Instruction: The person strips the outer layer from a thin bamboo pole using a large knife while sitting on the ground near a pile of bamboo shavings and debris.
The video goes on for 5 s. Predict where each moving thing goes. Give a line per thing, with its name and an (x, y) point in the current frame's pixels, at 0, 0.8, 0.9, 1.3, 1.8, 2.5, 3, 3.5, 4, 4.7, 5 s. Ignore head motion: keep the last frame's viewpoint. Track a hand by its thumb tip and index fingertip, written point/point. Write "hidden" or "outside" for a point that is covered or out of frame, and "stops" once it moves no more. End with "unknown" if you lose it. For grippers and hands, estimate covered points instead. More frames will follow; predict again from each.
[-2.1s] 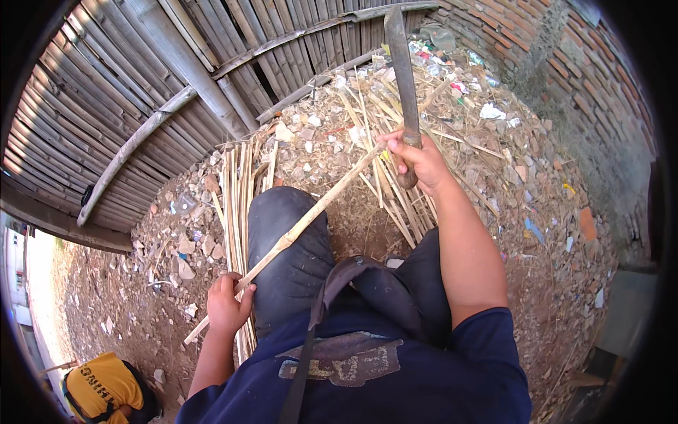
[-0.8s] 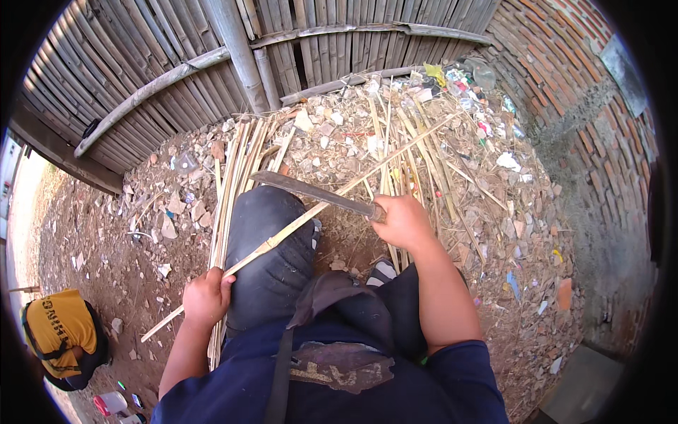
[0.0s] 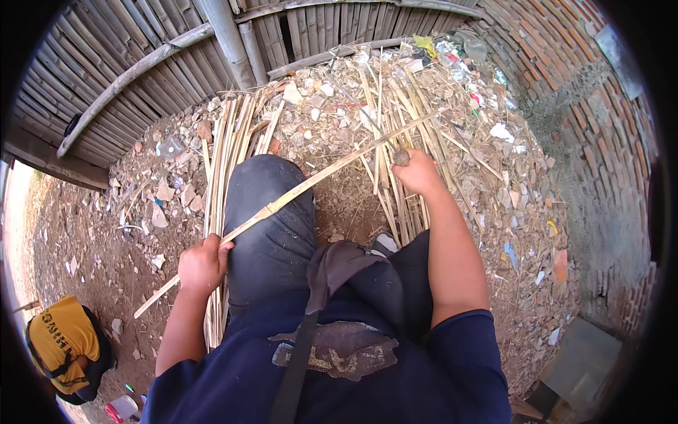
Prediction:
large knife with wooden handle: (378, 131) (338, 132) (320, 153) (366, 127) (384, 126) (361, 116) (321, 145) (320, 154) (345, 131) (355, 127) (351, 136)
thin bamboo strip: (297, 191) (297, 191) (293, 195) (295, 186) (294, 185) (282, 184) (280, 188) (280, 199) stops
left hand: (228, 243)/(213, 250) (231, 238)/(217, 245) (226, 239)/(213, 246) (232, 239)/(219, 248) (228, 235)/(216, 246) (245, 235)/(225, 227) (250, 230)/(238, 225) (260, 232)/(245, 228) (256, 232)/(242, 234) stops
right hand: (391, 168)/(395, 165) (378, 176)/(384, 172) (374, 181)/(379, 174) (391, 173)/(394, 168) (400, 163)/(404, 160) (383, 169)/(392, 154) (366, 184)/(371, 170) (373, 183)/(376, 164) (377, 173)/(381, 159) (376, 176)/(380, 168) (379, 181)/(382, 174)

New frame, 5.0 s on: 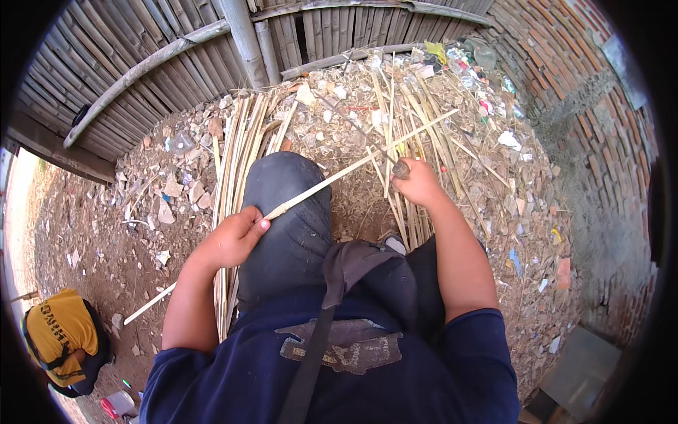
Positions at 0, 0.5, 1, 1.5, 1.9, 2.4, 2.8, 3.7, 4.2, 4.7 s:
large knife with wooden handle: (367, 137) (336, 139) (325, 159) (339, 159) (342, 159) (345, 161) (354, 136) (333, 148) (338, 149) (342, 143)
right hand: (393, 182)/(396, 175) (375, 184)/(377, 169) (380, 190)/(383, 175) (384, 193)/(390, 173) (391, 191)/(398, 173) (392, 193)/(407, 179) (393, 180)/(402, 171) (384, 184)/(390, 176) (378, 186)/(386, 179) (391, 178)/(398, 168)

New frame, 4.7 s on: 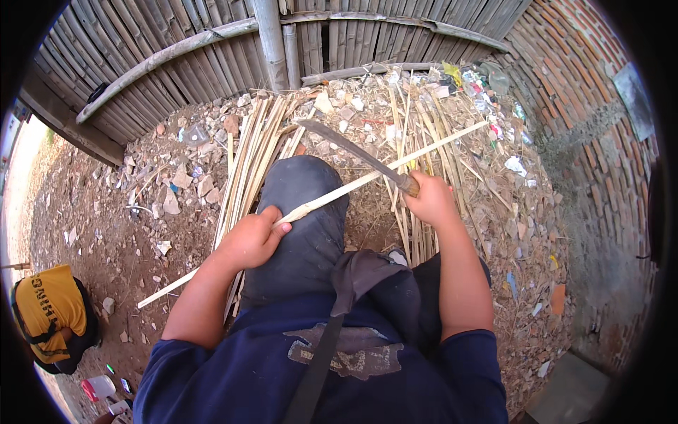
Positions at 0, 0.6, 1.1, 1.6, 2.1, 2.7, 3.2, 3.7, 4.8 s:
large knife with wooden handle: (361, 154) (352, 155) (370, 145) (404, 127) (372, 145) (344, 162) (385, 137) (355, 157) (352, 175)
thin bamboo strip: (314, 206) (315, 202) (312, 201) (313, 191) (303, 190) (311, 201) (313, 197) (315, 198) (311, 212)
left hand: (288, 227)/(275, 227) (283, 229)/(271, 227) (284, 227)/(273, 225) (273, 223)/(266, 229) (267, 226)/(257, 224) (276, 231)/(260, 237) (274, 226)/(258, 233) (269, 229)/(255, 234) (255, 246)/(239, 253)
right hand: (405, 193)/(411, 184) (397, 193)/(401, 178) (399, 191)/(403, 183) (415, 180)/(420, 174) (404, 189)/(411, 186) (395, 201)/(401, 193) (409, 186)/(412, 177) (405, 193)/(406, 186) (409, 205)/(410, 197)

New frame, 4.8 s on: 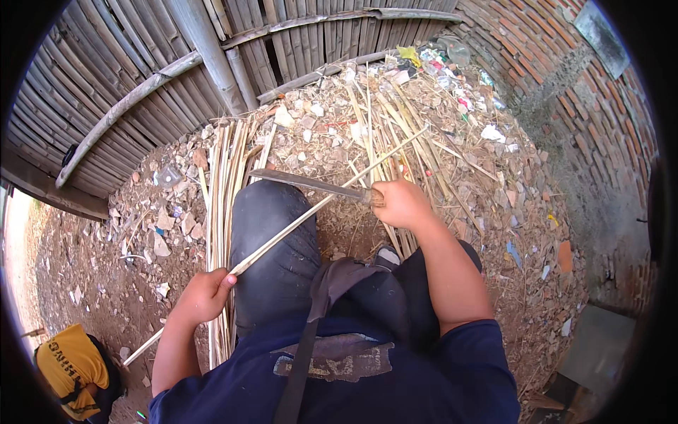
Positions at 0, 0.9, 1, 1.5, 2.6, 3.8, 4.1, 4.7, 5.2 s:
large knife with wooden handle: (319, 185) (323, 173) (336, 161) (360, 140) (366, 148) (346, 138) (368, 126) (365, 137) (384, 119)
thin bamboo strip: (284, 232) (284, 229) (283, 230) (287, 224) (296, 216) (284, 214) (285, 213) (288, 208) (281, 210)
left hand: (236, 276)/(224, 286) (230, 278)/(223, 290) (231, 276)/(224, 288) (235, 275)/(226, 285) (229, 274)/(220, 285) (234, 267)/(224, 273) (232, 264)/(221, 269) (226, 268)/(218, 272) (222, 264)/(212, 268)
right hand: (383, 203)/(384, 195) (384, 196)/(384, 187) (386, 195)/(387, 187) (402, 182)/(402, 174) (425, 186)/(425, 177) (388, 180)/(390, 175) (401, 173)/(400, 166) (405, 180)/(406, 172) (418, 169)/(417, 162)

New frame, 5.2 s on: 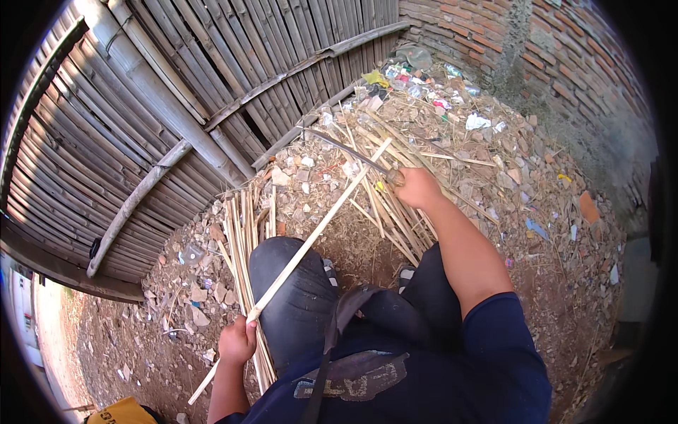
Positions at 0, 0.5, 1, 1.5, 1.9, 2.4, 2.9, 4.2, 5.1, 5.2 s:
large knife with wooden handle: (355, 154) (337, 173) (377, 145) (302, 214) (303, 226) (324, 182) (309, 207) (339, 136) (415, 125) (419, 124)
thin bamboo strip: (293, 262) (296, 254) (295, 245) (292, 265) (293, 271) (292, 269) (288, 265) (298, 261) (338, 235) (342, 233)
left hand: (253, 320)/(245, 326) (250, 325)/(244, 328) (262, 325)/(255, 328) (262, 316)/(257, 330) (267, 319)/(262, 329) (263, 315)/(263, 329) (262, 313)/(261, 327) (290, 299)/(275, 287) (260, 348)/(245, 342) (260, 356)/(248, 356)
right hand: (400, 187)/(398, 180) (397, 191)/(397, 184) (396, 182)/(403, 175) (362, 220)/(364, 212) (364, 225)/(365, 217) (365, 214)/(366, 209) (368, 214)/(369, 208) (357, 197)/(356, 188) (401, 163)/(393, 161) (403, 158)/(396, 156)

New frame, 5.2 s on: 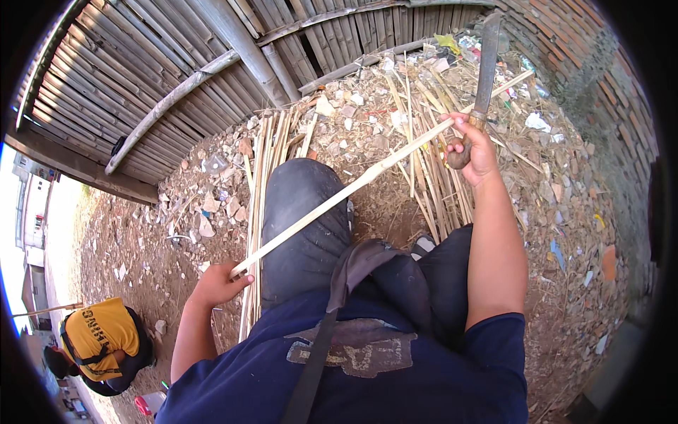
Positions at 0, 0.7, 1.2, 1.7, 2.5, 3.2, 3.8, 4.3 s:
large knife with wooden handle: (484, 91) (332, 171) (355, 135) (354, 137) (365, 127) (368, 124) (368, 128) (340, 156)
thin bamboo strip: (372, 174) (349, 179) (353, 168) (359, 163) (358, 161) (356, 157) (357, 167) (364, 155)
left hand: (249, 279)/(237, 276) (264, 270)/(258, 271) (268, 264)/(259, 272) (271, 260)/(261, 266) (273, 251)/(264, 259) stops
right hand: (458, 119)/(452, 115) (392, 186)/(396, 174) (402, 174)/(407, 166) (408, 169)/(408, 158) (417, 159)/(421, 152) (418, 159)/(424, 148) (415, 165)/(417, 157) (402, 174)/(407, 165)

